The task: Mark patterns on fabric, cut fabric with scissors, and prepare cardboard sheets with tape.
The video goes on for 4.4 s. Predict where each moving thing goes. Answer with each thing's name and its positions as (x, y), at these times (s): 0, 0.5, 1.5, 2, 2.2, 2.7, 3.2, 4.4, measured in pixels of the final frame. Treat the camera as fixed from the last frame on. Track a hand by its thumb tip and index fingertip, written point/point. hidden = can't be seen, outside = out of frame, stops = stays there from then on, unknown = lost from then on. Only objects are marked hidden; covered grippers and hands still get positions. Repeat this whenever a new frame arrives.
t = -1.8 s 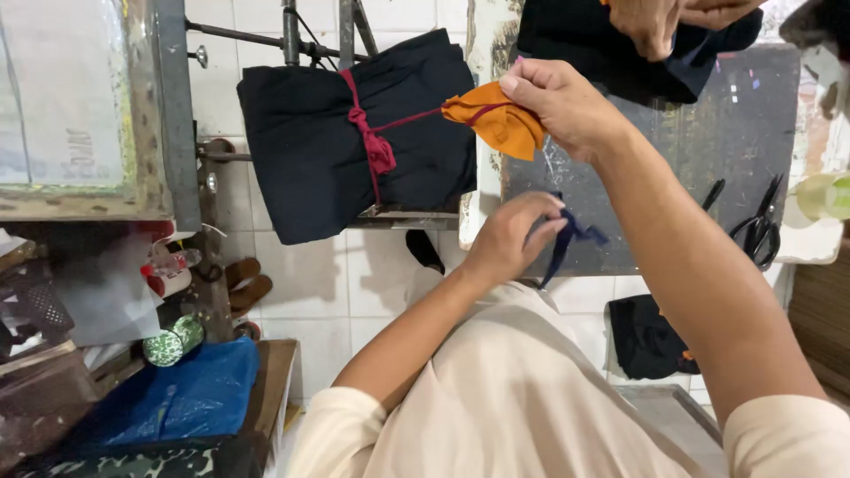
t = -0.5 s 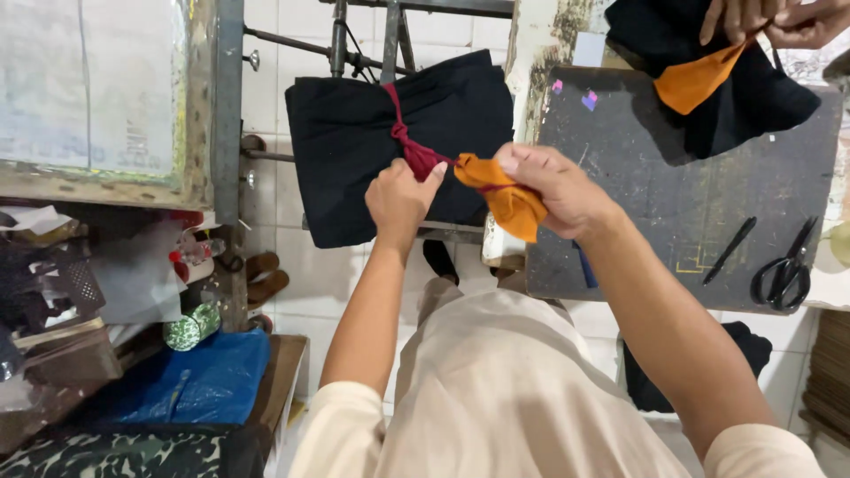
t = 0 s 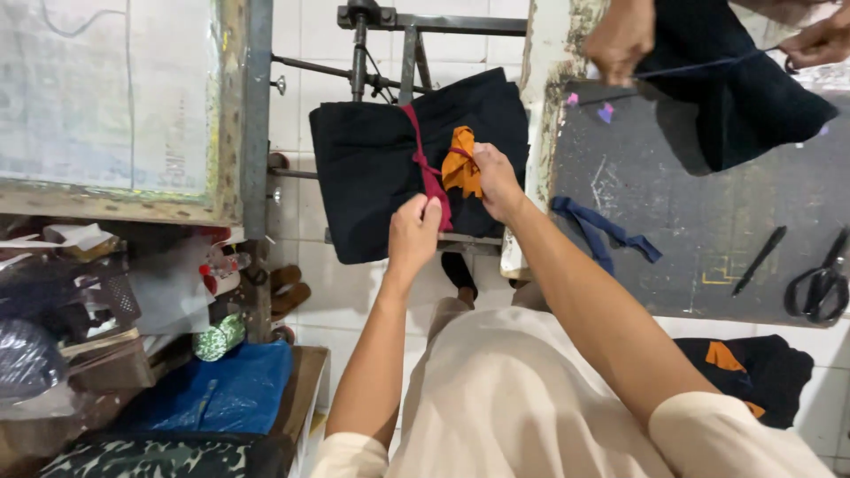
dark red fabric strip: (430, 179) (437, 173) (554, 292) (722, 200) (562, 224) (800, 66) (742, 121) (713, 118)
orange fabric piece: (461, 163) (533, 131) (760, 402) outside outside outside (849, 290) (768, 268)
left hand: (437, 201)/(433, 224) (438, 215)/(417, 185) (483, 240)/(489, 203) (646, 182)/(655, 167) outside outside (846, 270)/(811, 304) (758, 251)/(746, 278)
right hand: (472, 144)/(462, 148) (546, 97)/(522, 104) (815, 372)/outside unknown

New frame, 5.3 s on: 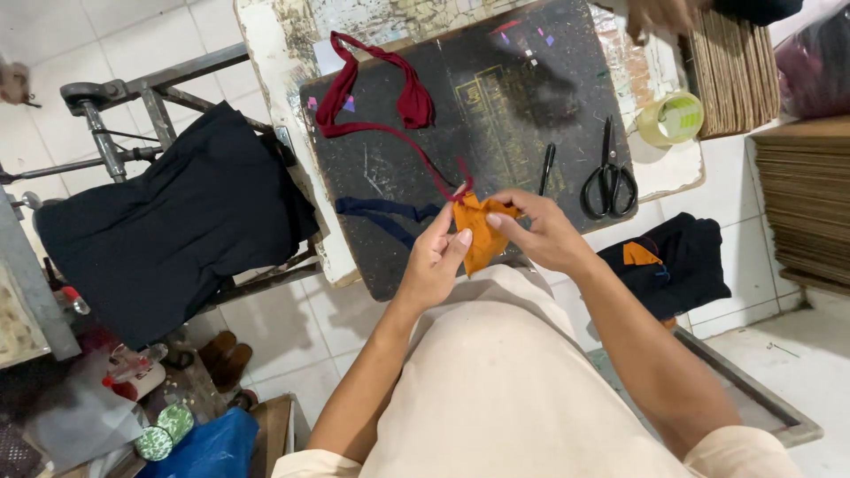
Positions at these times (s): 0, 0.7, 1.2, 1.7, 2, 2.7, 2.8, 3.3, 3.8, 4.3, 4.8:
dark red fabric strip: (361, 96) (364, 114) (356, 123) (356, 135) (356, 135) (349, 140) (349, 139) (351, 139) stops
orange fabric piece: (481, 228) (478, 238) (438, 233) (435, 226) (459, 252) (451, 223) (447, 214) (457, 221) (449, 216) (457, 232) (450, 253)
left hand: (469, 232)/(466, 191) (467, 241)/(470, 216) (460, 244)/(458, 234) (456, 254)/(452, 249) (450, 251)/(454, 252) (453, 254)/(454, 243) (448, 248)/(451, 233) (459, 242)/(454, 242) (459, 234)/(456, 232) (448, 226)/(450, 217) (426, 225)/(434, 226)
right hand: (490, 215)/(482, 203) (481, 226)/(479, 201) (484, 240)/(478, 234) (467, 246)/(462, 245) (463, 248)/(465, 251) (469, 235)/(468, 230) (467, 240)/(466, 232) (469, 242)/(470, 235) (475, 224)/(475, 226) (467, 221)/(466, 223) (459, 237)/(463, 235)

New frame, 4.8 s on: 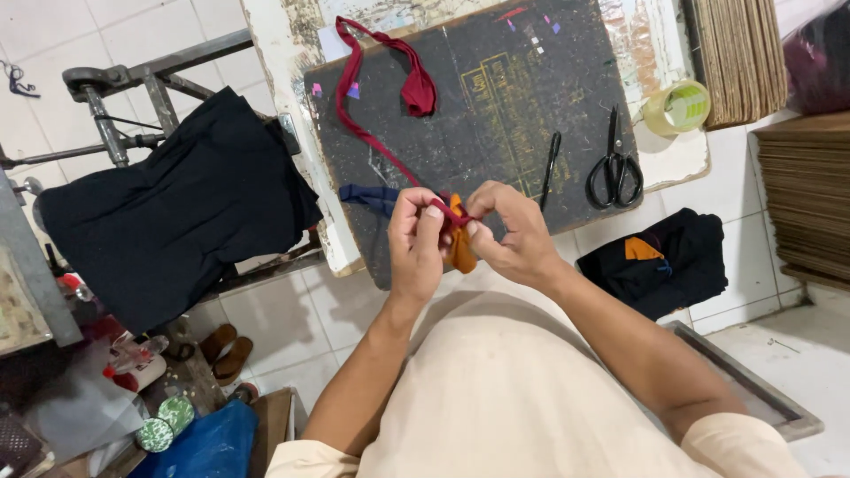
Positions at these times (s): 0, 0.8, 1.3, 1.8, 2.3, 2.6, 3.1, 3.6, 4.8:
dark red fabric strip: (364, 122) (365, 123) (369, 103) (418, 114) (413, 92) stops
orange fabric piece: (458, 236) (459, 218) (446, 208) (514, 182) (517, 184) (513, 185) (432, 154) (414, 171) (507, 144)
black scissors: (614, 169) (614, 169) (614, 169) (614, 169) (614, 169) (614, 169) (614, 169) (614, 169) (610, 193)
left hand: (434, 208)/(441, 210) (389, 199)/(463, 205) (428, 156)/(439, 157) (445, 29)/(437, 4) (526, 189)/(505, 177) (475, 187)/(476, 190) (414, 205)/(414, 211) (379, 187)/(380, 199) (458, 167)/(455, 146)
right hand: (468, 220)/(471, 218) (487, 190)/(482, 190) (458, 217)/(463, 169) (524, 183)/(525, 182) (520, 173)/(524, 173) (534, 147)/(536, 149) (527, 117)/(522, 116) (463, 159)/(453, 153) (602, 197)/(605, 185)

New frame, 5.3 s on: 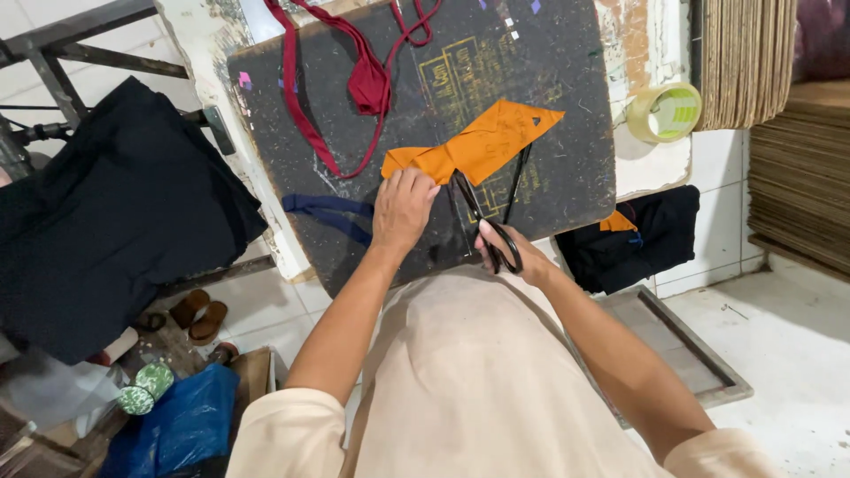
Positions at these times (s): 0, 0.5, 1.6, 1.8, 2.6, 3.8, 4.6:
orange fabric piece: (465, 150) (454, 153) (440, 162) (439, 162) (421, 167) (401, 205) (408, 256)
black scissors: (486, 228) (472, 205) (471, 200) (470, 199) (465, 193) (599, 166) (590, 169)
left hand: (438, 188)/(427, 190) (437, 190)/(426, 194) (432, 191)/(423, 196) (434, 190)/(425, 194) (430, 192)/(423, 199) (412, 224)/(408, 220) (416, 303)/(411, 297)
right hand: (477, 222)/(479, 253) (460, 199)/(463, 226) (462, 186)/(464, 221) (458, 183)/(460, 218) (452, 179)/(460, 215) (587, 187)/(612, 171) (421, 217)/(421, 226)

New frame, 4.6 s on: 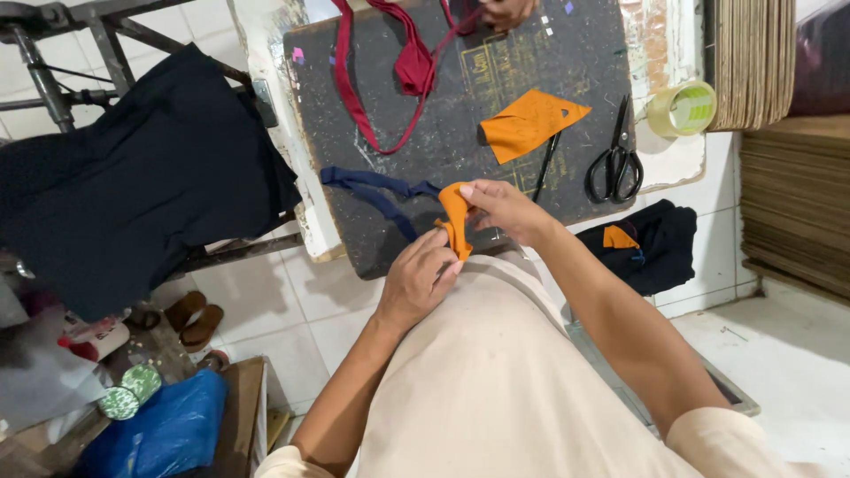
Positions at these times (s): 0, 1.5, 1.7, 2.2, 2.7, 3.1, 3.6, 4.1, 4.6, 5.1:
orange fabric piece: (454, 219) (453, 192) (439, 154) (448, 178) (447, 179) (454, 166) stops
black pen: (547, 165) (547, 165) (547, 165) (547, 165) (547, 165) (547, 165) (555, 156) (566, 152) (545, 189) (605, 115)
left hand: (461, 264)/(454, 259) (436, 190)/(434, 185) (429, 173)/(428, 171) (441, 212)/(433, 208) (435, 220)/(427, 227) (469, 199)/(466, 157) (493, 235)/(495, 191) (460, 171)/(430, 125) (514, 143)/(522, 119) (520, 98)/(514, 66)
right hand: (462, 190)/(459, 201) (475, 172)/(473, 165) (472, 151)/(472, 146) (483, 183)/(478, 182) (485, 203)/(484, 178) (472, 225)/(481, 178) (538, 180)/(548, 196) (547, 183)/(551, 197) (526, 208)/(523, 208) (564, 132)/(569, 132)

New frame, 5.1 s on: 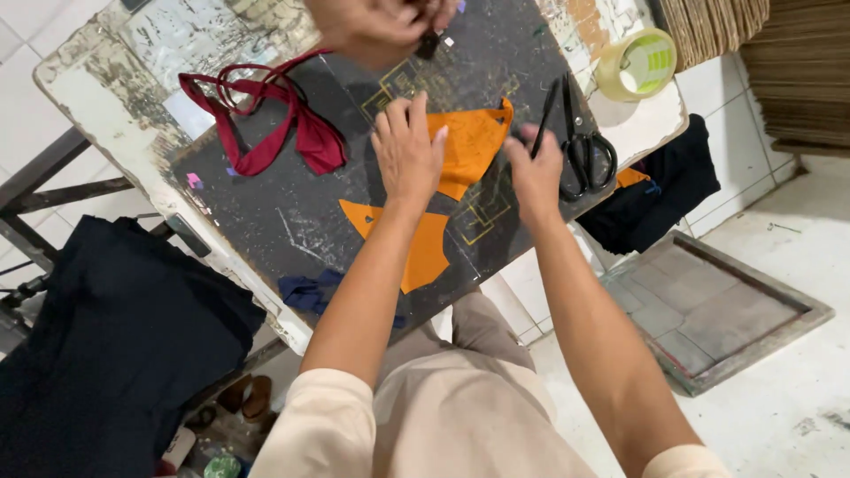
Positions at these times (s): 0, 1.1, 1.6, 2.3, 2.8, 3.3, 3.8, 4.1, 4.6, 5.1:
orange fabric piece: (414, 247) (414, 247) (414, 247) (414, 247) (401, 244) (385, 232) (384, 228) stops
black pen: (545, 119) (452, 60) (510, 80) (511, 159) (457, 242) (392, 260) (376, 256) (375, 256) (378, 254) (387, 252)
left hand: (444, 131)/(422, 103) (438, 166)/(432, 149) (425, 158)/(419, 140) (451, 208)/(422, 155) (398, 243)/(361, 197) (392, 247)/(360, 200) (394, 258)/(371, 205) stops
right hand: (508, 144)/(515, 139) (464, 87)/(474, 91) (492, 107)/(475, 117) (530, 142)/(496, 130) (435, 231)/(433, 221) (386, 250)/(384, 245) (379, 243)/(377, 241) (379, 245)/(377, 243) (384, 243)/(383, 241) (392, 240)/(390, 237)

